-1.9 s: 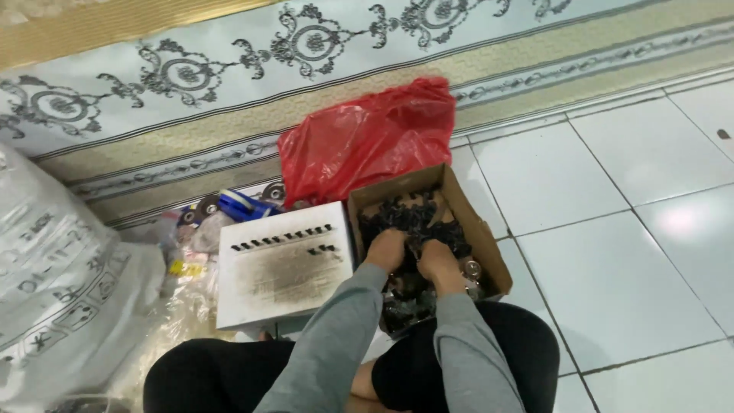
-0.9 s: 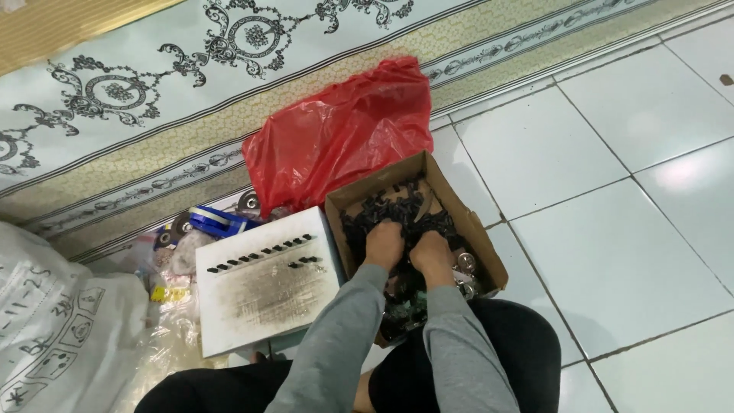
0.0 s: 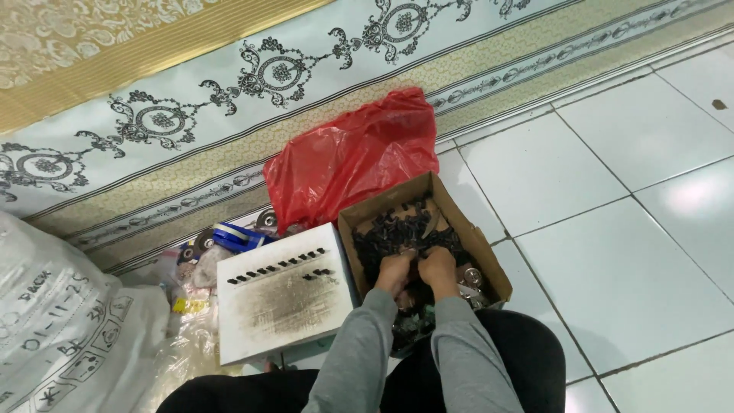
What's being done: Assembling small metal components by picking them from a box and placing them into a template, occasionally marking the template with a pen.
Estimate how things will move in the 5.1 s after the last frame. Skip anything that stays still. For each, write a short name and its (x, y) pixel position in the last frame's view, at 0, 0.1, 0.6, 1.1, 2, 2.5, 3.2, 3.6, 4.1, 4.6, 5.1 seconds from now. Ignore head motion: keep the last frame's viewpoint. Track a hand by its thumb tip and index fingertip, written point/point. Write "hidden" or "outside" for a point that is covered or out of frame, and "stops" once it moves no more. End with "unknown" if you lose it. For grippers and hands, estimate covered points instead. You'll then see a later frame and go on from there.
small black clip: hidden hidden hidden (365, 262) (249, 316) (246, 317) (271, 290) (301, 281) (301, 283) stops
left hand: (420, 251)/(411, 256) (418, 251)/(408, 258) (420, 257)/(423, 263) (369, 262)/(370, 253) (228, 328)/(233, 315) (229, 329)/(233, 316) (210, 325)/(215, 307) (215, 324)/(223, 310) (219, 324)/(228, 309) (253, 323)/(260, 307) (380, 302)/(382, 293)
right hand: (425, 259)/(426, 257) (426, 256)/(426, 254) (431, 257)/(433, 264) (421, 260)/(426, 257) (249, 322)/(254, 317) (243, 324)/(244, 322) (267, 296)/(266, 292) (299, 288)/(301, 284) (299, 290)/(294, 284) (393, 279)/(400, 267) (413, 296)/(418, 284)

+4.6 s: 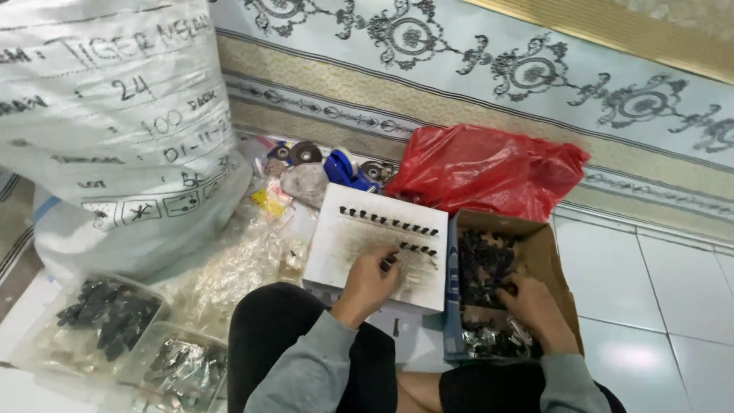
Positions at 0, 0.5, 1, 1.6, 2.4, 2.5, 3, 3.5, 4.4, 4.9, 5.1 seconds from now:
small black clip: hidden hidden hidden hidden (484, 280) (469, 275) (373, 282) (374, 282) (391, 243) (390, 245) (392, 252)
left hand: (398, 261)/(398, 248) (483, 304)/(484, 297) (478, 256)/(478, 254) (494, 305)/(490, 294) (504, 287)/(497, 285) (493, 282)/(488, 279) (369, 285)/(376, 276) (367, 286)/(372, 278) (377, 302)/(369, 285) stops
right hand: (500, 291)/(504, 284) (491, 312)/(490, 304) (508, 303)/(500, 302) (497, 301)/(489, 305) (506, 291)/(501, 294) (512, 288)/(506, 290) (398, 283)/(395, 280) (381, 285)/(379, 283) (394, 249)/(392, 242) (389, 252)/(390, 244) (397, 253)/(394, 244)

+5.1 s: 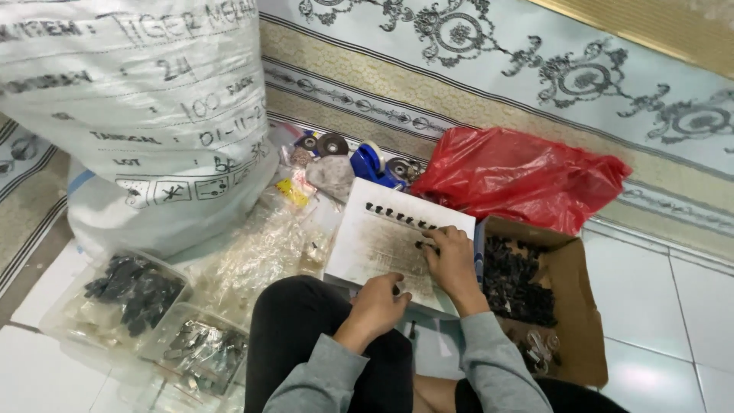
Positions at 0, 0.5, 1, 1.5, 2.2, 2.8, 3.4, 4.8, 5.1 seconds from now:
small black clip: hidden hidden hidden hidden hidden hidden (433, 262) (420, 233) (420, 236)
left hand: (408, 290)/(398, 275) (480, 306)/(476, 291) (523, 284)/(523, 280) (516, 289)/(522, 291) (508, 301)/(512, 298) (521, 302)/(516, 303) (431, 264)/(436, 254) (418, 237)/(419, 227) (399, 230)/(402, 220)
right hand: (427, 248)/(424, 239) (537, 307)/(535, 296) (536, 327)/(533, 318) (548, 316)/(541, 312) (531, 311)/(524, 317) (530, 312)/(522, 318) (464, 275)/(459, 280) (420, 238)/(420, 235) (422, 238)/(422, 233)

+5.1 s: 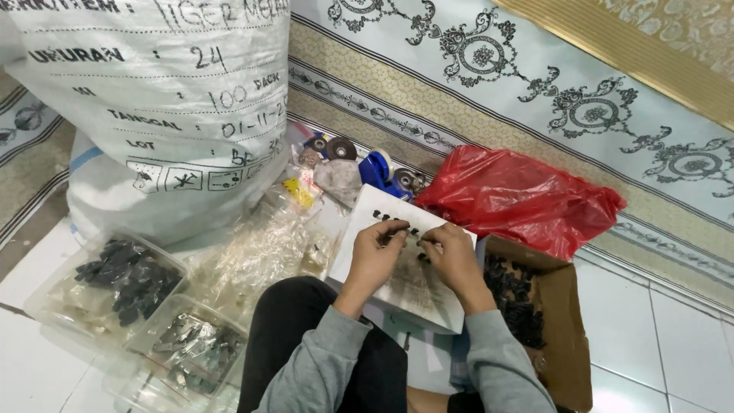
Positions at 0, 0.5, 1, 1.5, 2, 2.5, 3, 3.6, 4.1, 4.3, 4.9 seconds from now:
left hand: (404, 233)/(407, 223) (406, 234)/(409, 226) (421, 242)/(419, 235) (521, 314)/(521, 307) (513, 281)/(512, 284) (517, 302)/(518, 304) (502, 323)/(504, 320) (492, 340)/(496, 344) (418, 266)/(423, 249) (413, 257)/(418, 246) (420, 251)/(421, 242)
right hand: (423, 244)/(423, 239) (416, 254)/(417, 249) (456, 272)/(455, 264) (529, 364)/(526, 358) (524, 310)/(523, 304) (526, 311)/(521, 307) (511, 328)/(508, 329) (511, 340)/(504, 331) (457, 291)/(454, 286) (442, 264)/(439, 258) (433, 255)/(433, 254)

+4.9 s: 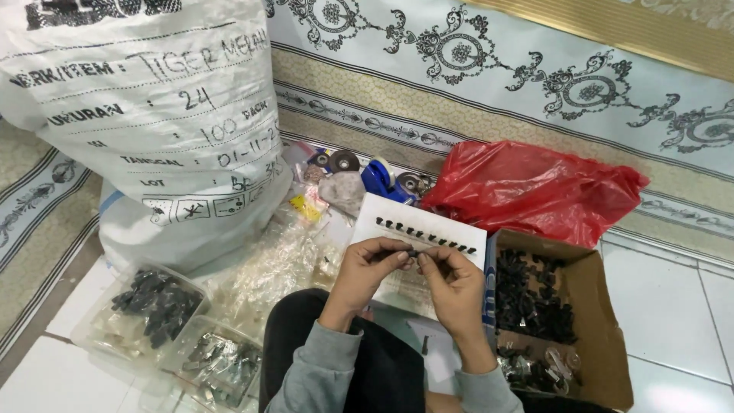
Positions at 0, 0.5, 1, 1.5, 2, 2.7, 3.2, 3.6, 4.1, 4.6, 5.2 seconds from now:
small black clip: hidden hidden hidden hidden hidden hidden hidden hidden hidden (535, 307) (459, 292)
left hand: (408, 253)/(409, 244) (412, 258)/(415, 250) (390, 238)/(393, 225) (392, 238)/(397, 228) (400, 241)/(403, 232) (520, 309)/(519, 309) (530, 300)/(526, 306) (536, 309)/(534, 306) (530, 315)/(525, 322) (542, 320)/(542, 308) (453, 300)/(459, 290)
right hand: (422, 256)/(422, 255) (420, 259)/(419, 261) (414, 246)/(413, 240) (412, 255)/(411, 251) (468, 257)/(466, 247) (540, 340)/(540, 333) (543, 326)/(536, 327) (536, 308)/(533, 318) (533, 321)/(528, 327) (576, 319)/(569, 318) (467, 300)/(466, 298)

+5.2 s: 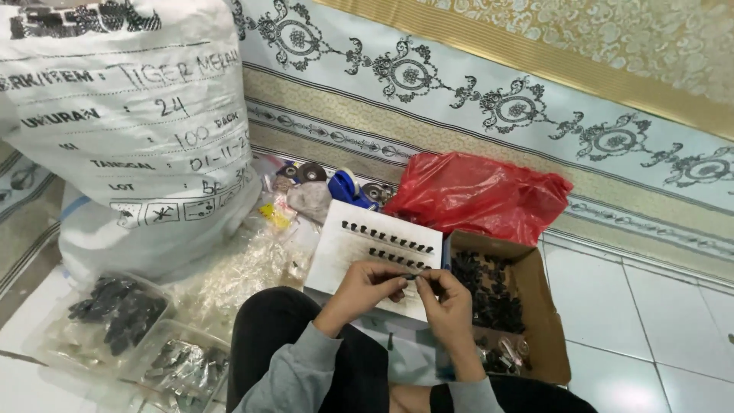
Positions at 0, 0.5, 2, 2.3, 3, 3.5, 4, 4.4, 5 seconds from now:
small black clip: (412, 276) (412, 283) (363, 249) stops
left hand: (406, 282)/(411, 273) (408, 284)/(413, 279) (409, 348)/(407, 354) (410, 345)/(402, 348) (461, 325)/(465, 314) (479, 312)/(481, 312) (494, 317)/(506, 314) (499, 327)/(507, 320) (492, 324)/(492, 326)
right hand: (418, 282)/(418, 280) (417, 287)/(414, 287) (365, 251)/(365, 246) (376, 251)/(379, 243) (510, 334)/(510, 333) (508, 335)/(503, 331) (514, 333)/(507, 334) (506, 323)/(498, 327) (500, 330)/(493, 336)

